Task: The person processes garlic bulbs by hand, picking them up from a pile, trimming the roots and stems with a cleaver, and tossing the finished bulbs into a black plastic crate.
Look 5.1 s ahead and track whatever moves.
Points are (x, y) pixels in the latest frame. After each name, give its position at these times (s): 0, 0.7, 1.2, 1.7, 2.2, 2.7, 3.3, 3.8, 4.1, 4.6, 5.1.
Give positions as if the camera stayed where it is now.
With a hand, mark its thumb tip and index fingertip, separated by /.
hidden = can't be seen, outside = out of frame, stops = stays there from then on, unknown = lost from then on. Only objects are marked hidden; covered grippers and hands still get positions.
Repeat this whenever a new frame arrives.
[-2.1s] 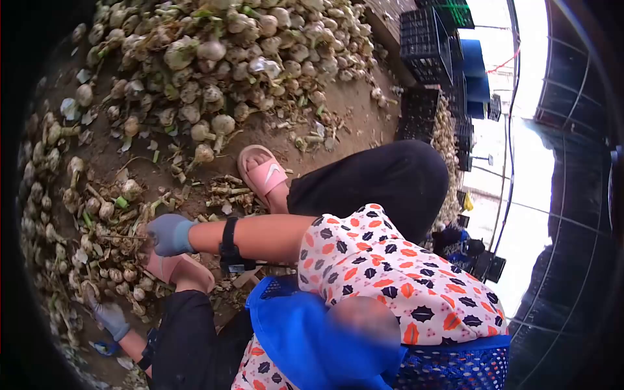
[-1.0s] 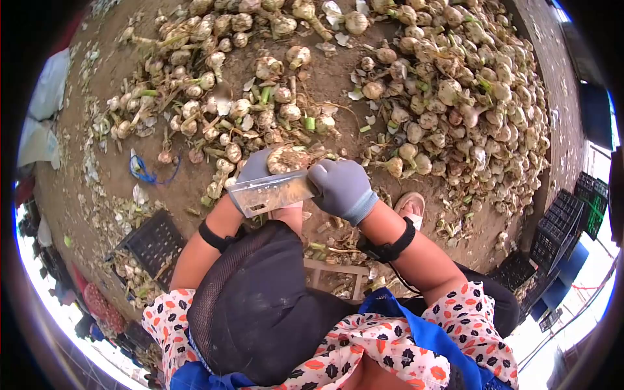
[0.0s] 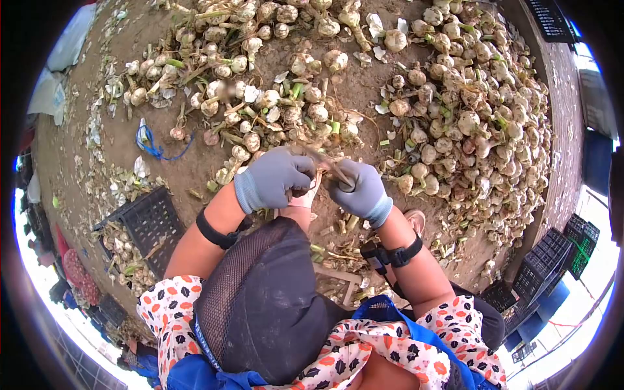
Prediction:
steel cleaver: (327, 164) (342, 144) (378, 165) (370, 157) (305, 160) (317, 118) (337, 122) (340, 114) (328, 140) (369, 147) (337, 151)
garlic bulb: (302, 175) (263, 171) hidden hidden hidden hidden hidden hidden hidden hidden hidden
garlic bulb: hidden hidden hidden (246, 115) (278, 147) (288, 168) (282, 184) (289, 165) (293, 171) hidden hidden
left hand: (291, 194)/(298, 191) (245, 166)/(246, 165) (314, 170)/(335, 166) (232, 111)/(244, 121) (293, 153)/(290, 144) (296, 180)/(303, 159) (292, 186)/(309, 182) (297, 164)/(291, 165) (303, 177)/(299, 167) (283, 15)/outside (259, 21)/(261, 13)
right hand: (332, 183)/(337, 178) (333, 176)/(335, 170) (362, 189)/(365, 184) (354, 182)/(357, 181) (328, 172)/(334, 165) (346, 147)/(351, 146) (318, 161)/(313, 162) (334, 151)/(342, 150) (333, 155)/(339, 151) (362, 176)/(366, 172) (346, 178)/(350, 171)

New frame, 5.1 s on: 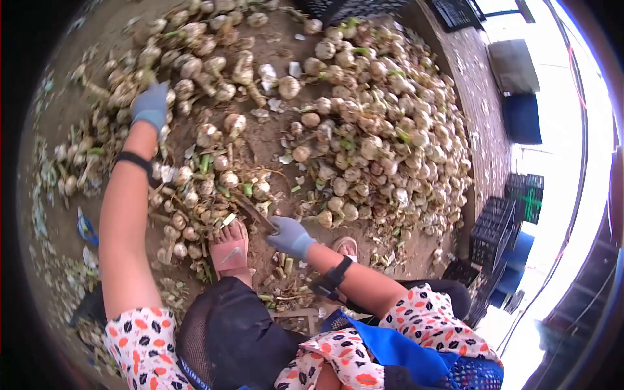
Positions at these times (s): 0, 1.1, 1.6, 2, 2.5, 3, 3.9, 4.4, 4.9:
steel cleaver: (253, 213) (228, 259) (245, 222) (222, 265) (266, 197) (271, 191) (240, 203) (198, 236) (212, 236)
garlic bulb: hidden (224, 226) (222, 237) (219, 236) (219, 251) (170, 224) hidden hidden hidden
garlic bulb: hidden hidden hidden hidden hidden hidden (116, 169) (189, 208) (192, 229)
left hand: (161, 98)/(163, 87) (230, 233)/(235, 221) (232, 250)/(230, 226) (227, 242)/(231, 234) (229, 259)/(233, 243) (187, 235)/(175, 206) (129, 170)/(108, 171) (182, 200)/(198, 198) (197, 238)/(207, 226)
right hand: (267, 235)/(269, 226) (257, 246)/(256, 237) (270, 225)/(271, 217) (252, 246)/(250, 240) (272, 222)/(276, 217) (271, 217)/(273, 211) (248, 228)/(250, 222) (221, 228)/(221, 216) (231, 216)/(233, 214)

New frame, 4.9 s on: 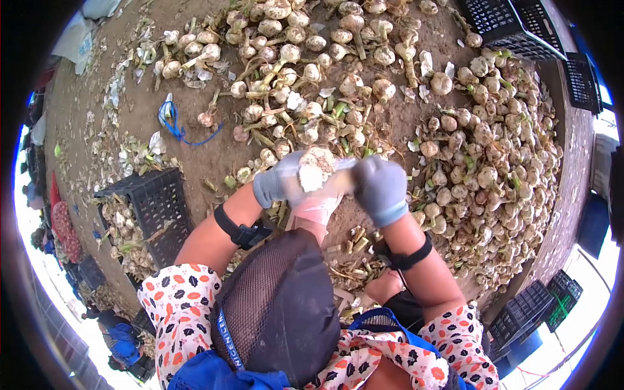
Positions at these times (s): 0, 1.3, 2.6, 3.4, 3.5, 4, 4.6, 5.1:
steel cleaver: (327, 181) (352, 195) (356, 163) (367, 150) (385, 156) (360, 179) (351, 173) (400, 139)
garlic bulb: hidden hidden (329, 164) (332, 191) (306, 186) hidden hidden hidden
garlic bulb: hidden hidden (207, 38) (207, 38) (207, 38) (207, 38) (211, 58) (352, 160)
left hand: (317, 176)/(333, 169) (232, 45)/(212, 37) (334, 174)/(349, 165) (322, 221)/(335, 218) (309, 205)/(315, 197) (240, 43)/(237, 24) (221, 62)/(203, 62) (346, 169)/(345, 157)
right hand: (357, 172)/(361, 171) (350, 219)/(355, 213) (379, 165)/(382, 163) (368, 170)/(376, 168) (378, 180)/(382, 174) (359, 202)/(363, 191) (354, 199)/(361, 191) (368, 163)/(364, 161)

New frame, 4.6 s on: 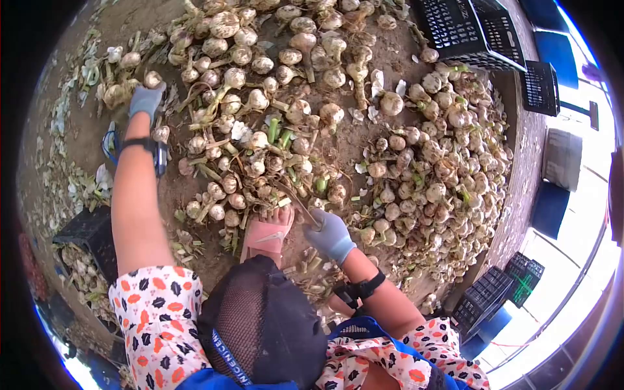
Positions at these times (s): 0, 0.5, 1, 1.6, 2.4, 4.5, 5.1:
steel cleaver: (300, 205) (350, 176) (342, 195) (331, 191) (316, 196) (310, 211) (319, 222)
garlic bulb: (153, 80) (303, 200) (291, 212) (294, 224) (295, 251) hidden hidden
garlic bulb: hidden hidden hidden hidden hidden (283, 216) (286, 229)
left hand: (163, 85)/(146, 84) (298, 213)/(294, 195) (304, 234)/(302, 210) (302, 241)/(305, 221) (282, 269)/(297, 266) (297, 238)/(297, 214) (279, 251)/(290, 245)
right hand: (306, 230)/(311, 220) (318, 203)/(315, 199) (327, 217)/(334, 217) (346, 218)/(354, 217) (318, 219)/(324, 213) (331, 216)/(337, 214) (321, 238)/(327, 232)

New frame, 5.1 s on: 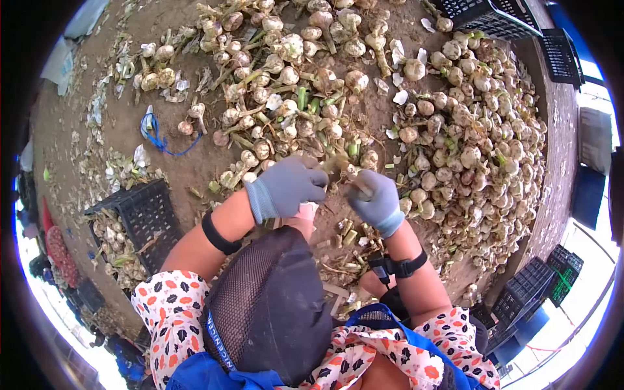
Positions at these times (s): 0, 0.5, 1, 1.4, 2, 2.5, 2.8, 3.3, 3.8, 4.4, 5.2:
steel cleaver: (346, 174) (352, 175) (349, 155) (304, 175) (380, 152) (367, 145) (359, 168) (338, 156) (333, 133) (368, 154) (351, 121)
garlic bulb: (312, 180) (481, 136) hidden hidden hidden hidden hidden hidden hidden hidden hidden
garlic bulb: (291, 46) (291, 46) (292, 91) (316, 143) (315, 161) (297, 182) (499, 141) hidden hidden hidden hidden
garlic bulb: (289, 76) (289, 76) (289, 76) (289, 76) (289, 76) (289, 76) (291, 91) (296, 117) (312, 166) (289, 185) hidden
left hand: (305, 203)/(317, 196) (341, 90)/(347, 46) (311, 104)/(306, 90) (324, 166)/(327, 149) (321, 179)/(329, 164) (288, 188)/(300, 185) (313, 71)/(302, 40) (305, 129)/(301, 116) (319, 190)/(329, 176) (287, 206)/(303, 198) (256, 145)/(267, 133)
right hand: (349, 191)/(355, 185) (348, 202)/(351, 196) (351, 179)/(360, 177) (341, 177)/(344, 169) (376, 166)/(383, 167) (365, 171)/(370, 171) (351, 194)/(354, 190) (351, 179)/(359, 176) (356, 156)/(362, 151) (361, 181)/(365, 173) (331, 146)/(337, 141)

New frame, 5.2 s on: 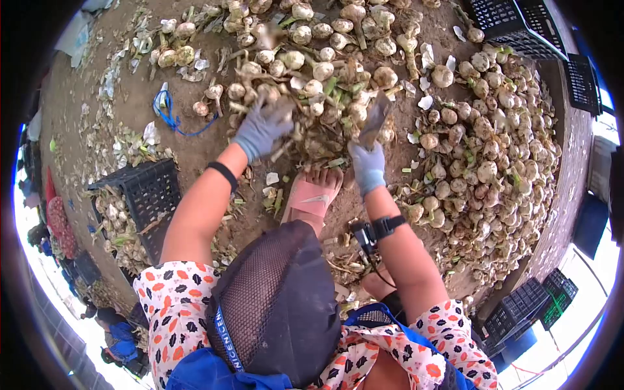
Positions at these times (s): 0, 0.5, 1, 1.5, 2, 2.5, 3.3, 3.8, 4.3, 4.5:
steel cleaver: (374, 121) (395, 127) (400, 146) (398, 147) stops
small garlic bulb: hidden hidden hidden (234, 155) (234, 155) (234, 155) (260, 155) (237, 141) stops
left hand: (274, 133)/(286, 122) (285, 100)/(295, 89) (258, 126)/(259, 107) (236, 69)/(242, 62) (217, 69)/(227, 57) (237, 96)/(229, 92) (268, 162)/(264, 141) (288, 174)/(302, 133) (280, 180)/(293, 157) (286, 184)/(291, 159)
right hand: (351, 144)/(357, 139) (372, 149)/(373, 142) (377, 169)/(379, 163) stops

